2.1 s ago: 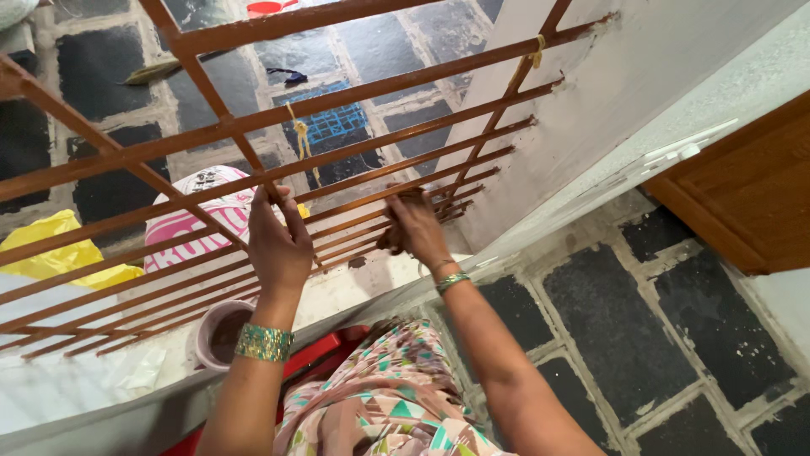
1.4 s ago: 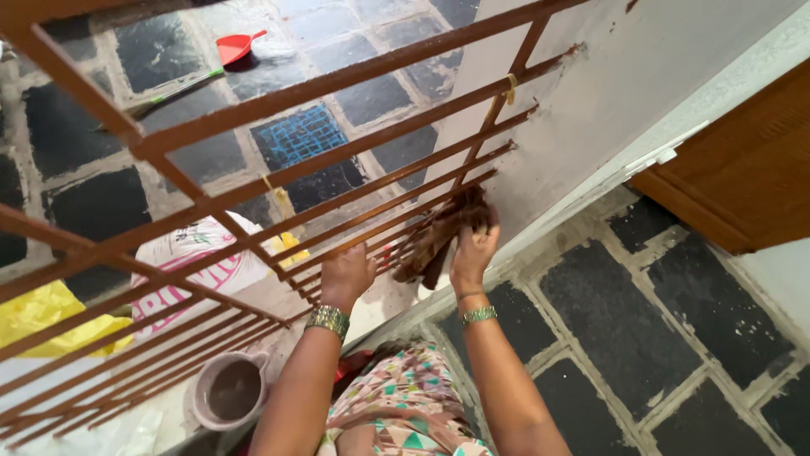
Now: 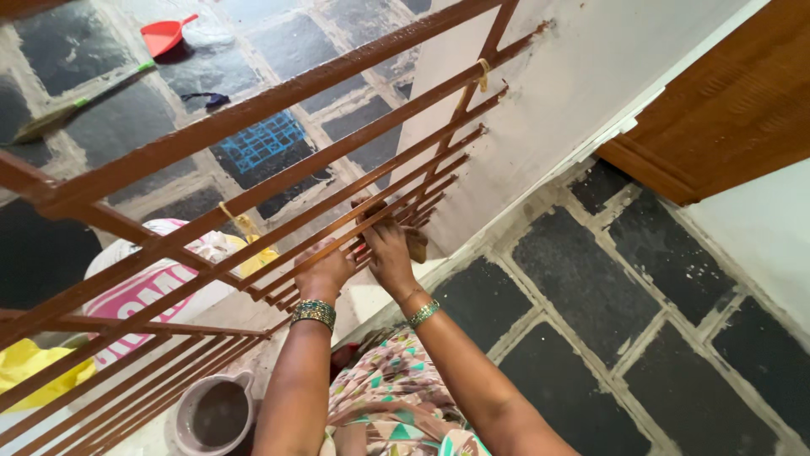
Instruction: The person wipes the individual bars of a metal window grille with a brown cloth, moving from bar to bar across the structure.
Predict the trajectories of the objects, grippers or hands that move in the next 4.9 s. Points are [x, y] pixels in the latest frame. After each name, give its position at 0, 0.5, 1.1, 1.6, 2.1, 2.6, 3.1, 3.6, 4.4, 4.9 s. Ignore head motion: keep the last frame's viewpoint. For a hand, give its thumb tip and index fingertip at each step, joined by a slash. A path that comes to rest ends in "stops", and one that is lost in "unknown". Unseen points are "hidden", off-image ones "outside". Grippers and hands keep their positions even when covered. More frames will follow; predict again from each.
brown cloth: [390, 228] [438, 192] [438, 190] [443, 184] [435, 186] [411, 205] [430, 203] [417, 215] [423, 219] [418, 209]
left hand: [355, 254]/[336, 247] [358, 252]/[339, 247] [358, 252]/[333, 238] [355, 247]/[334, 233] [356, 249]/[335, 238] [354, 253]/[336, 251] [354, 253]/[334, 243] [354, 250]/[330, 240] [355, 253]/[329, 232] [355, 249]/[330, 231]
right hand: [382, 241]/[374, 219] [427, 196]/[424, 180] [414, 194]/[439, 170] [416, 191]/[439, 170] [416, 194]/[433, 169] [407, 211]/[435, 192] [433, 202]/[453, 183] [427, 206]/[439, 189] [449, 188]/[448, 174] [414, 207]/[433, 191]

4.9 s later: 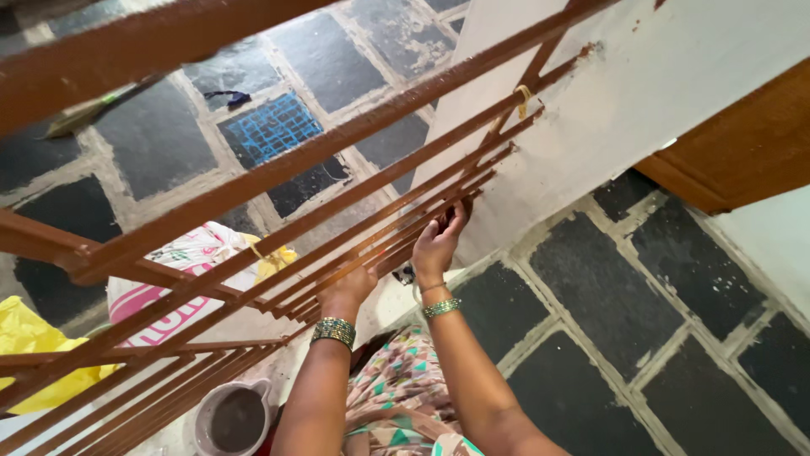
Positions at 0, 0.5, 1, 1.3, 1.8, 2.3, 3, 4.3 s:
brown cloth: [443, 220] [449, 210] [412, 238] [390, 269] [417, 256] [453, 229] [415, 283] [469, 331]
left hand: [377, 260]/[351, 241] [382, 258]/[357, 249] [376, 261]/[360, 255] [372, 262]/[361, 255] [378, 263]/[360, 241] [380, 262]/[363, 250] [382, 273]/[369, 268] [342, 259]/[325, 253]
right hand: [439, 218]/[458, 202] [443, 211]/[453, 193] [412, 255]/[410, 224] [398, 263]/[391, 240] [388, 269]/[383, 252] [420, 242]/[421, 211] [429, 278]/[423, 249] [528, 297]/[475, 295]

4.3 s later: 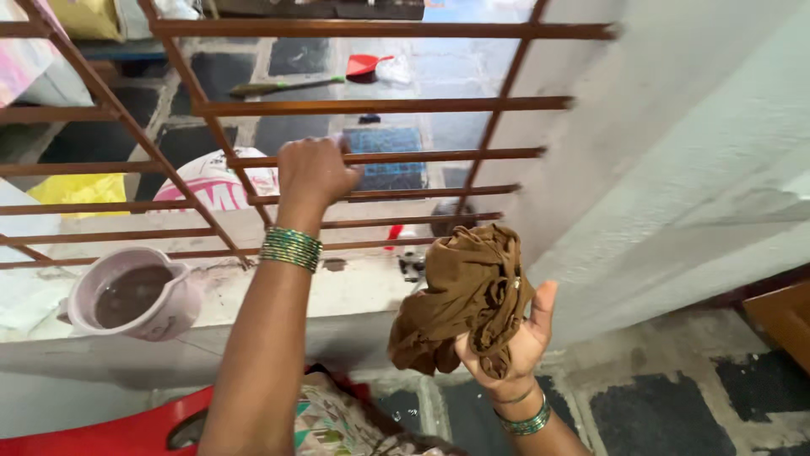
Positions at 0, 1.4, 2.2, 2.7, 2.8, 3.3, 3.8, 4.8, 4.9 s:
brown cloth: [463, 294] [496, 272] [530, 230] [445, 298] [423, 292] [401, 281] [401, 264] [326, 214] [344, 213]
left hand: [358, 167]/[343, 155] [357, 154]/[353, 142] [399, 238]/[396, 226] [380, 254]/[400, 233] [382, 258]/[390, 229] [393, 287]/[396, 254] [339, 278]/[330, 253] [190, 211]/[131, 203] [193, 208]/[136, 202]
right hand: [554, 284]/[489, 251] [578, 249]/[520, 232] [614, 250]/[567, 202] [583, 310]/[494, 288] [557, 312]/[473, 294] [445, 281]/[443, 277] [445, 246]/[447, 221] [330, 225]/[292, 218] [351, 227]/[323, 218]

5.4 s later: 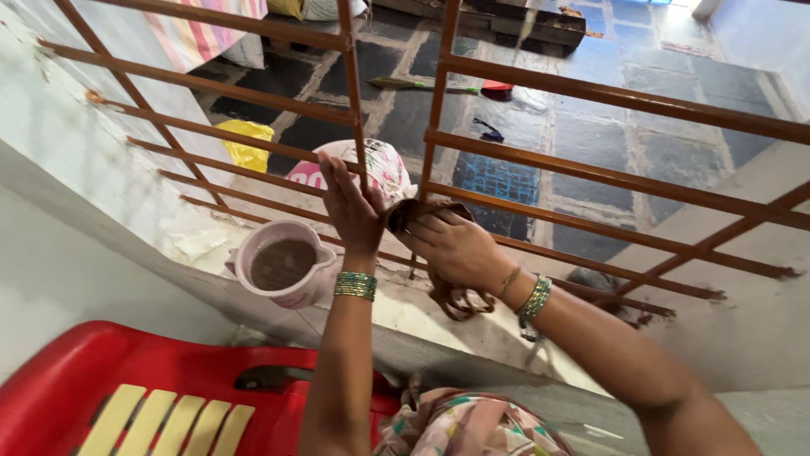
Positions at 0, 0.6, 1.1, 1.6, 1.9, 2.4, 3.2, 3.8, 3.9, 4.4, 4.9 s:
brown cloth: [443, 247] [468, 273] [446, 266] [445, 264] [451, 272] [529, 297] [583, 303] [608, 303] [606, 305] [630, 306] [643, 303]
left hand: [369, 183]/[333, 158] [364, 185]/[329, 161] [361, 187]/[325, 164] [362, 188]/[328, 167] [364, 187]/[332, 167] [351, 190]/[315, 169] [532, 251]/[520, 240] [524, 248]/[514, 241] [523, 248]/[513, 241] [525, 250]/[517, 240] [528, 245]/[521, 235]
right hand: [426, 258]/[397, 229] [472, 246]/[440, 208] [429, 229]/[411, 208] [441, 234]/[431, 213] [444, 246]/[430, 216] [552, 275]/[539, 243] [597, 301]/[593, 259] [619, 295]/[640, 279] [624, 293]/[645, 277] [654, 304]/[677, 287] [702, 291]/[700, 275]

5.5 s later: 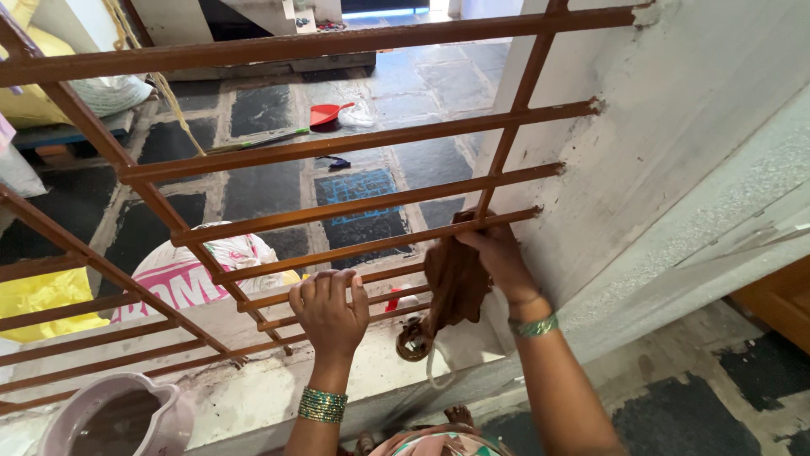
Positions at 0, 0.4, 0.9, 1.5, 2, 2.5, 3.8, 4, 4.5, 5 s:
brown cloth: [454, 276] [453, 284] [462, 325] [465, 305] [470, 308] [455, 312] [454, 307] [445, 309] [408, 306] [411, 308]
left hand: [357, 279]/[351, 273] [360, 278]/[351, 270] [361, 277]/[352, 268] [363, 280]/[354, 269] [362, 279]/[353, 269] [362, 280]/[354, 268] [365, 277]/[355, 266] [364, 279]/[355, 266] [350, 294]/[336, 276] [316, 349]/[285, 337]
right hand: [461, 228]/[461, 217] [460, 241]/[472, 225] [487, 303]/[477, 293] [466, 276]/[486, 238] [470, 265]/[480, 261] [468, 302]/[474, 266] [471, 312]/[470, 276] [451, 314]/[448, 279] [414, 319]/[404, 286] [396, 315]/[392, 297]

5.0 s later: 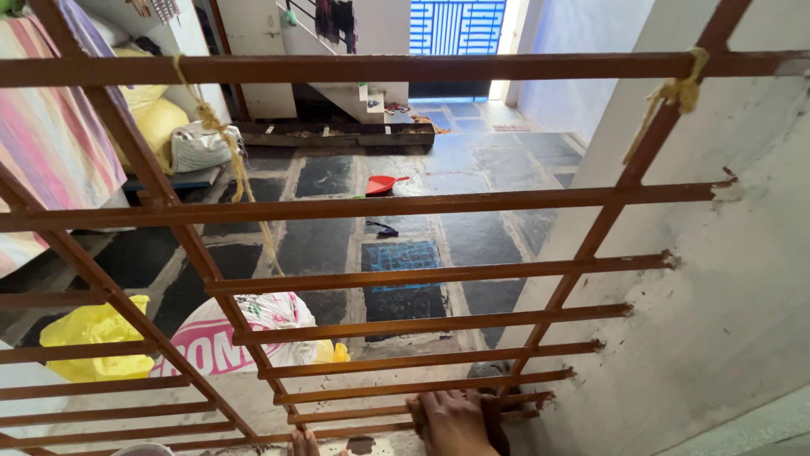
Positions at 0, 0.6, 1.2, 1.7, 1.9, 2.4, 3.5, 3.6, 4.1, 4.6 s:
brown cloth: [443, 415] [385, 422] [430, 437] [347, 435] [324, 441] [343, 435] [343, 438] [337, 442] [328, 441] [352, 446]
left hand: [338, 443]/[310, 424] [331, 448]/[303, 425] [334, 451]/[303, 428] [339, 444]/[306, 421] [340, 446]/[307, 419] [329, 445]/[300, 423] [330, 453]/[295, 427] [336, 448]/[299, 425] [336, 454]/[294, 432] outside/[301, 428]
right hand: [426, 422]/[424, 398] [330, 428]/[327, 401] [430, 426]/[426, 390] [293, 438]/[308, 412] [280, 432]/[292, 407] [340, 435]/[307, 410] [341, 423]/[336, 393] [320, 426]/[329, 400] [298, 419]/[306, 402] [357, 436]/[344, 398]

